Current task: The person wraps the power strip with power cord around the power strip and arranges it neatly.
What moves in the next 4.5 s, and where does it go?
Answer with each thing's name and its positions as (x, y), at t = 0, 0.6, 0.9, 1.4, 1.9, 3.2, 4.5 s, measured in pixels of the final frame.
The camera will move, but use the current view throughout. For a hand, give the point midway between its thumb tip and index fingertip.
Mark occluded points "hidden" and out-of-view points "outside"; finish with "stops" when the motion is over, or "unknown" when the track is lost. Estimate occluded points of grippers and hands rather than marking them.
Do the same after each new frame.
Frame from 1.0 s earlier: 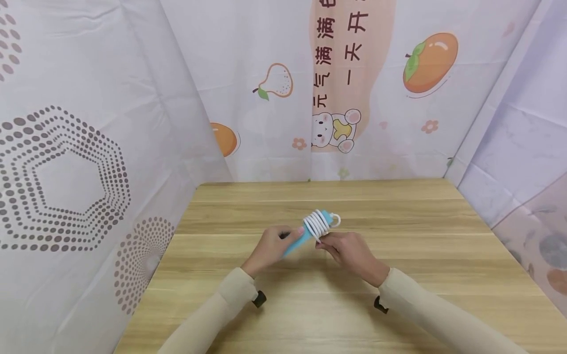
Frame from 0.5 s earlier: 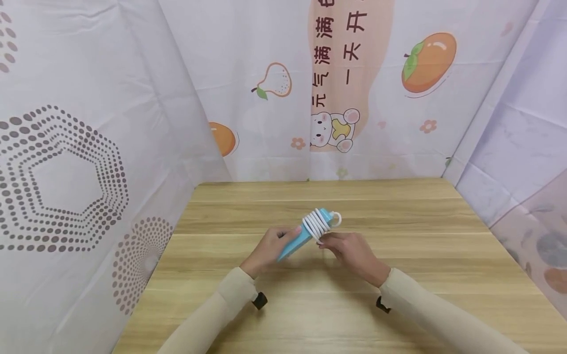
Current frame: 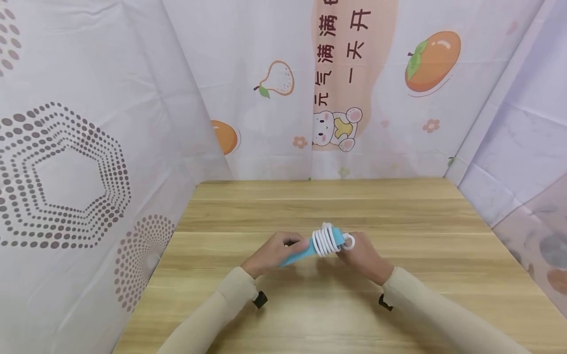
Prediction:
blue power strip with white cord: (313, 246) (319, 279) (321, 283) (314, 271) (311, 255) (307, 229) (305, 234)
left hand: (308, 250) (312, 283) (312, 287) (307, 279) (306, 263) (302, 238) (300, 241)
right hand: (337, 249) (325, 257) (323, 258) (320, 253) (321, 246) (317, 246) (312, 260)

